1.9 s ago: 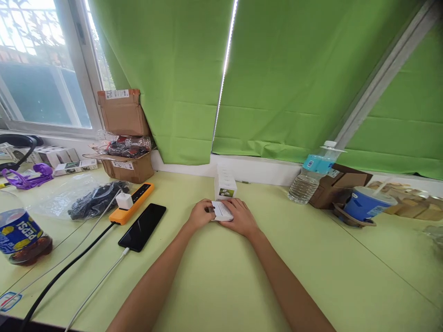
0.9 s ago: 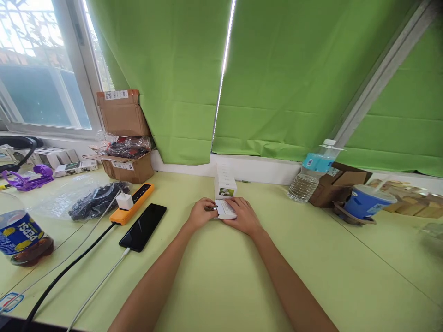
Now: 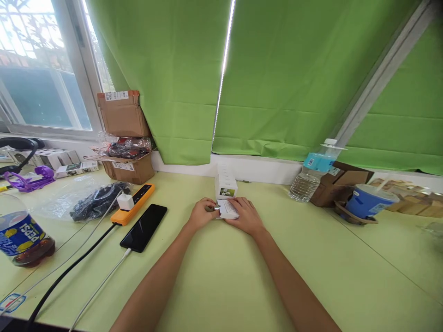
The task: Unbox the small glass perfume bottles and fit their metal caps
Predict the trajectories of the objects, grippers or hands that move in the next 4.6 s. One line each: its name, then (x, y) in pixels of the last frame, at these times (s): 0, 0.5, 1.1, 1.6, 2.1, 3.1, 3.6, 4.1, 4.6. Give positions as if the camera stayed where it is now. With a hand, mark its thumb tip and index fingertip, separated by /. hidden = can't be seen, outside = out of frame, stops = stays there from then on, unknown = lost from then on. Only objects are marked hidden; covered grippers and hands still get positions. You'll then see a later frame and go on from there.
white perfume carton with red flower print: (228, 209) (227, 211) (226, 212) (224, 212) (225, 212) (225, 212) (226, 213) (229, 215) (238, 217)
right hand: (228, 217)/(228, 202) (227, 219)/(226, 203) (227, 219)/(226, 204) (224, 221)/(224, 205) (225, 221)/(224, 205) (225, 220)/(224, 205) (223, 228)/(224, 205) (229, 227)/(229, 206) (238, 230)/(238, 209)

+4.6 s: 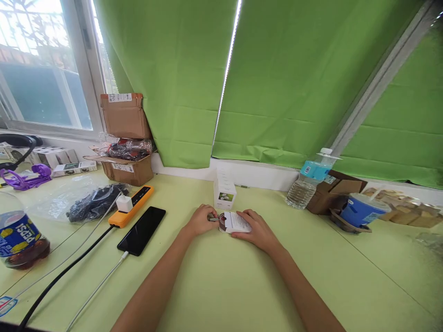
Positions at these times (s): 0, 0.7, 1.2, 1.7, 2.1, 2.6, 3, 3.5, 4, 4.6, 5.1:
white perfume carton with red flower print: (236, 222) (240, 223) (238, 224) (243, 223) (256, 215) stops
small round glass perfume bottle: (221, 221) (222, 223) (222, 223) (224, 222) (223, 222) (223, 222) (223, 223) (223, 223) (233, 220) (229, 222) (228, 222)
small silver metal cap: (212, 219) (214, 222) (215, 222) (214, 220) (214, 220) (214, 219) (212, 218) (212, 218) (223, 207) (223, 206) (211, 199)
left hand: (218, 224)/(218, 221) (226, 237)/(225, 214) (230, 235)/(226, 215) (227, 234)/(221, 218) (227, 234)/(221, 219) (226, 234)/(223, 215) (223, 230)/(222, 214) (219, 225)/(218, 220) (233, 213)/(233, 206) (235, 213)/(233, 209) (220, 195)/(220, 195)
right hand: (236, 235)/(237, 214) (237, 237)/(238, 215) (233, 236)/(234, 214) (239, 236)/(240, 212) (250, 224)/(256, 204) (253, 216)/(258, 208) (264, 212)/(279, 198) (219, 230)/(219, 215) (228, 219)/(225, 212) (224, 221)/(223, 217) (226, 221)/(224, 220)

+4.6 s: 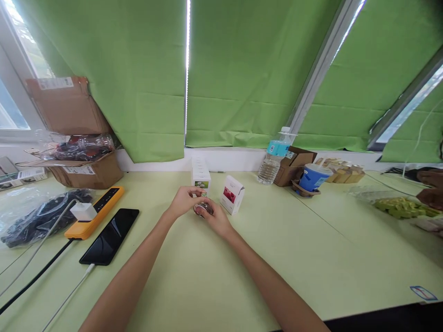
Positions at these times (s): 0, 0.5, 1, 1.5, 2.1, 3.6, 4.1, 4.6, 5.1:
small silver metal cap: (196, 195) (183, 190) (170, 196) stops
left hand: (208, 199)/(206, 196) (192, 184)/(194, 184) (178, 198)/(174, 198) (196, 186)/(193, 187) (207, 201)/(206, 203) (206, 204)/(206, 205) (206, 202)/(201, 206) stops

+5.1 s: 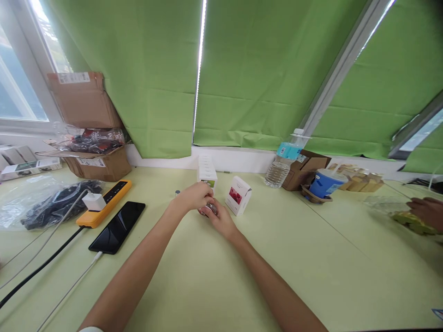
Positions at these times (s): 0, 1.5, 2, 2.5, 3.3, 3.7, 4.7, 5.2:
small round glass perfume bottle: (208, 208) (209, 209) (209, 209) (210, 208) (210, 209) (210, 209) (200, 217) (197, 220)
left hand: (210, 200)/(206, 206) (211, 200)/(210, 199) (208, 201)/(211, 200) (211, 198)/(211, 199) (213, 198)/(211, 201) (214, 203)/(212, 204) (206, 210)/(211, 206) (203, 210)/(209, 209)
right hand: (205, 208)/(204, 203) (207, 208)/(205, 202) (207, 207)/(205, 201) (207, 207)/(206, 201) (207, 208)/(206, 204) (206, 208)/(205, 207) (200, 213)/(196, 215) (197, 215)/(193, 220)

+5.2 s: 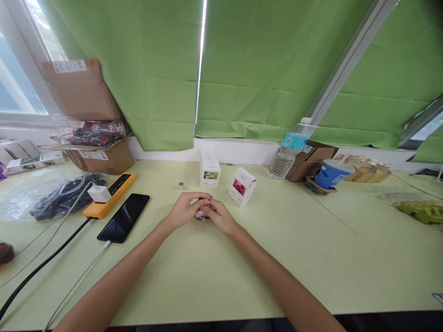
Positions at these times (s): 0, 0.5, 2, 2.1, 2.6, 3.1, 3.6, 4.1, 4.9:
left hand: (207, 201)/(214, 200) (208, 200)/(211, 202) (204, 203)/(206, 204) (201, 205)/(209, 203) (203, 204)/(210, 202) (205, 204)/(212, 198) (202, 207)/(211, 201) (207, 204)/(211, 199) (206, 200)/(211, 204)

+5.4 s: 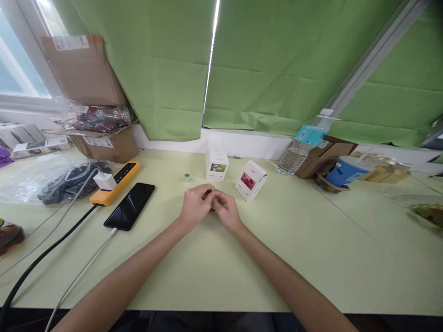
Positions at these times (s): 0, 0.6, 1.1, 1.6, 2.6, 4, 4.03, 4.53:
left hand: (214, 192)/(218, 196) (214, 193)/(219, 198) (216, 193)/(218, 197) (219, 205)/(216, 187) (218, 200)/(217, 207) (221, 206)/(223, 209) (221, 207)/(223, 210) (221, 204)/(221, 202)
right hand: (210, 197)/(209, 201) (211, 197)/(209, 201) (210, 198)/(207, 200) (217, 199)/(216, 184) (219, 195)/(216, 198) (217, 191)/(230, 203) (219, 189)/(232, 202) (234, 178)/(232, 186)

